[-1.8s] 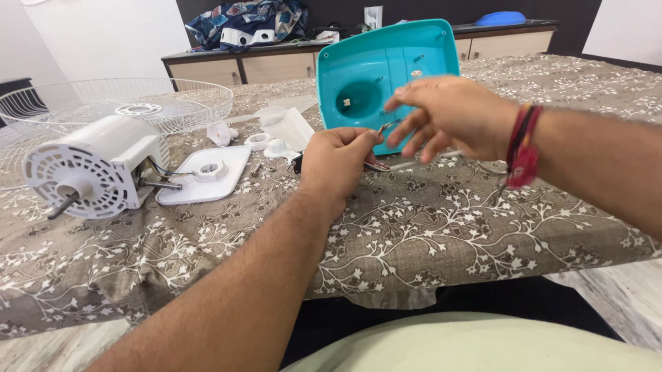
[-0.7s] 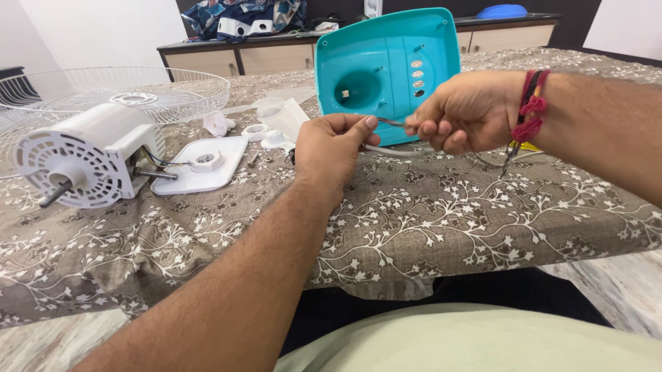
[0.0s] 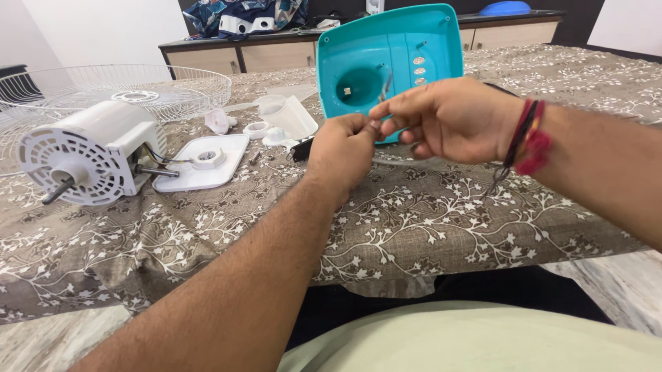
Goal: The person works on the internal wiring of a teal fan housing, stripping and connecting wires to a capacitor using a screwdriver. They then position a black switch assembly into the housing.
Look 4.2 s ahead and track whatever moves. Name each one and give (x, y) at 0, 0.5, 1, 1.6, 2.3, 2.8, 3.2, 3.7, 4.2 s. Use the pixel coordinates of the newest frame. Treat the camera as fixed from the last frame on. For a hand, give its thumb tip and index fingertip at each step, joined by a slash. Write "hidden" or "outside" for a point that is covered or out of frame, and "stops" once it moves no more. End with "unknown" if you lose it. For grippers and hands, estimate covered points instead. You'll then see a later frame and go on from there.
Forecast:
white capacitor with sleeved wire bundle: (409, 162) (424, 156) (420, 166) (424, 165) (428, 175) (430, 176) (425, 163) (406, 156) (441, 153)
left hand: (375, 125)/(381, 138) (389, 130)/(385, 138) (388, 136)/(379, 140) (384, 121)/(384, 131) (393, 138)/(388, 143) (395, 139)/(391, 139) (382, 133)/(378, 142) (386, 119)/(386, 128) (390, 129)/(395, 153)
right hand: (395, 104)/(378, 118) (402, 117)/(399, 120) (397, 95)/(397, 110) (397, 113)/(395, 118) (402, 80)/(395, 103) (405, 103)/(416, 118) (404, 119)/(394, 91) (389, 138)/(400, 154) (392, 117)/(395, 123)

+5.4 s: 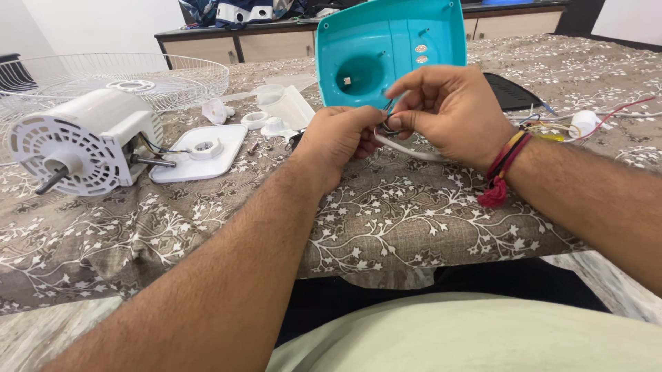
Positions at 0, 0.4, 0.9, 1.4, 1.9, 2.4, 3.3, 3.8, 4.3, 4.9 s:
white capacitor with sleeved wire bundle: (424, 156) (415, 151) (407, 153) (394, 93) (383, 85) (382, 95) (405, 67) (465, 115) (463, 128) (423, 90)
left hand: (380, 115)/(377, 131) (398, 123)/(387, 137) (378, 116)/(375, 119) (353, 92)/(359, 108) (343, 127)/(331, 91) (358, 130)/(349, 92) (369, 131)/(346, 100) (366, 135)/(350, 107) stops
right hand: (396, 117)/(389, 101) (403, 117)/(386, 113) (391, 116)/(387, 81) (395, 99)/(403, 102) (391, 85)/(388, 81) (386, 100)/(383, 80) (438, 69)/(412, 68) (443, 65)/(441, 55) (459, 139)/(461, 129) (416, 44)/(426, 53)

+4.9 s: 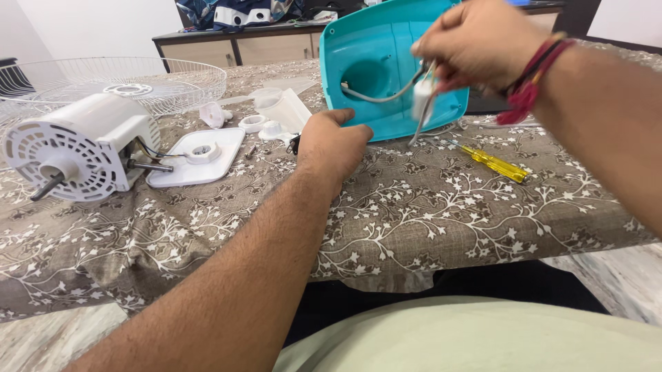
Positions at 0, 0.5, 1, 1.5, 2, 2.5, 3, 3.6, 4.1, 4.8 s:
teal plastic fan housing: (394, 66) (394, 67) (397, 67) (385, 60) (391, 63) (400, 65) (407, 69) stops
white capacitor with sleeved wire bundle: (423, 93) (424, 133) (429, 131) (446, 146) (448, 144) (431, 138) (414, 137) (449, 134) (451, 135) (429, 148)
left hand: (364, 137)/(349, 113) (354, 144)/(351, 113) (344, 123)/(346, 93) (336, 124)/(334, 94) (334, 122)/(339, 92) (349, 119)/(351, 94) (351, 132)/(365, 107) (355, 137)/(363, 105) (351, 141)/(359, 106) (354, 136)/(364, 104)
right hand: (416, 48)/(426, 57) (415, 121)/(418, 122) (406, 87)/(407, 92) (422, 108)/(407, 100) (413, 105)/(413, 100) (396, 79)/(399, 77) (380, 103)/(384, 97) (454, 92)/(449, 92) (487, 128)/(474, 117) (433, 162)/(416, 147)

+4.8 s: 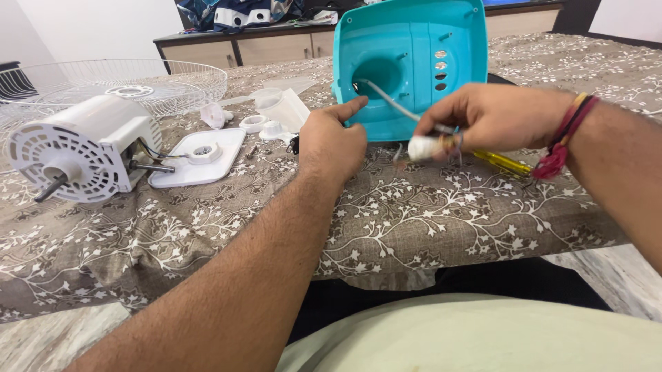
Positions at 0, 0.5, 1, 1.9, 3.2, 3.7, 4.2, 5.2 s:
teal plastic fan housing: (410, 68) (407, 71) (403, 71) (403, 73) (401, 75) (401, 74) (401, 73) (395, 77)
white capacitor with sleeved wire bundle: (427, 146) (423, 50) (380, 94) (364, 118) (364, 106) (383, 124) (390, 136) (400, 87)
left hand: (352, 135)/(362, 103) (341, 115)/(355, 90) (350, 104)/(346, 66) (368, 126)/(343, 88) (362, 115)/(340, 93) (370, 130)/(351, 99) (378, 134)/(361, 118) (336, 132)/(356, 111)
right hand: (431, 160)/(414, 145) (437, 32)/(421, 38) (390, 81)/(387, 69) (428, 135)/(405, 117) (450, 104)/(436, 94) (464, 124)/(445, 103) (402, 159)/(391, 125) (405, 69)/(405, 79)

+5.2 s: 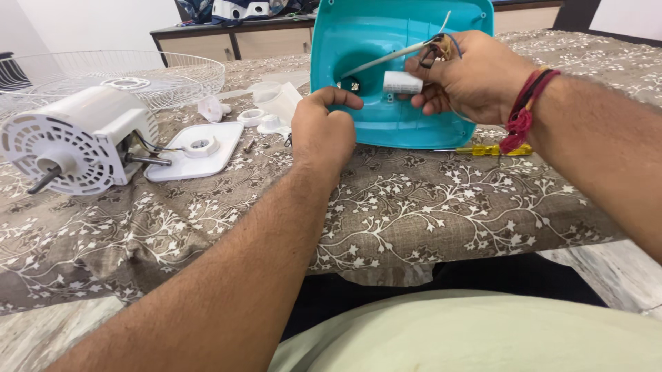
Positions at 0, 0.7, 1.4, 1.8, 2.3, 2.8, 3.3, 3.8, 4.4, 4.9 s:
teal plastic fan housing: (399, 70) (409, 68) (389, 65) (381, 67) (388, 69) (410, 76) stops
white capacitor with sleeved wire bundle: (403, 82) (407, 71) (411, 68) (397, 63) (396, 64) (394, 65) (393, 65) (394, 69) (409, 69) (410, 70)
left hand: (338, 126)/(359, 104) (348, 123)/(357, 86) (343, 87)/(304, 65) (331, 97)/(356, 67) (383, 81)/(372, 59) (378, 73)/(368, 62) (374, 73)/(366, 68) (378, 73)/(368, 68) (389, 72)/(383, 60) (258, 74)/(255, 76)
right hand: (409, 63)/(408, 73) (426, 56)/(423, 61) (427, 63)/(418, 64) (413, 68)/(400, 74) (413, 70)/(399, 76) (409, 73)/(402, 77) (468, 97)/(456, 78) (436, 51)/(437, 37) (396, 73)/(401, 47) (401, 72)/(403, 53)

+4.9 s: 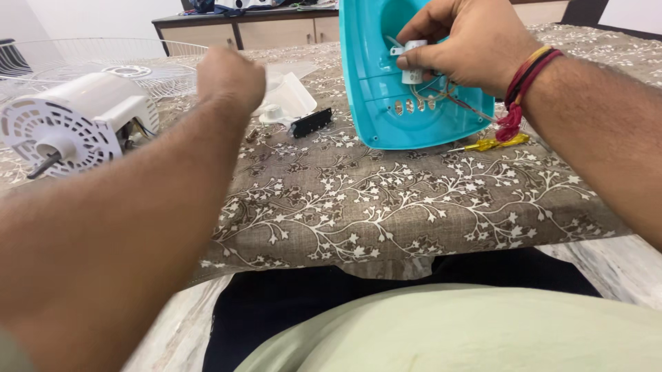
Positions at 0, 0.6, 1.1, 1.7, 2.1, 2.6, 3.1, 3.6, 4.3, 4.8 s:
white capacitor with sleeved wire bundle: (413, 62) (407, 59) (417, 64) (416, 67) (412, 68) (408, 68) (408, 67) (400, 68) stops
left hand: (259, 67)/(256, 69) (249, 102)/(228, 89) (293, 62)/(298, 68) (359, 57)/(345, 41) (370, 46)/(366, 36) (377, 42)/(373, 32) (385, 55)/(377, 40) (381, 53)/(373, 41) (388, 54)/(377, 42) (376, 64)/(367, 52)
right hand: (404, 63)/(406, 44) (398, 60)/(401, 39) (408, 62)/(407, 48) (403, 72)/(403, 50) (403, 68)/(402, 49) (406, 44)/(404, 38) (403, 42)/(405, 36) (397, 48)/(400, 44) (399, 42)/(406, 42) (399, 50)/(407, 46)

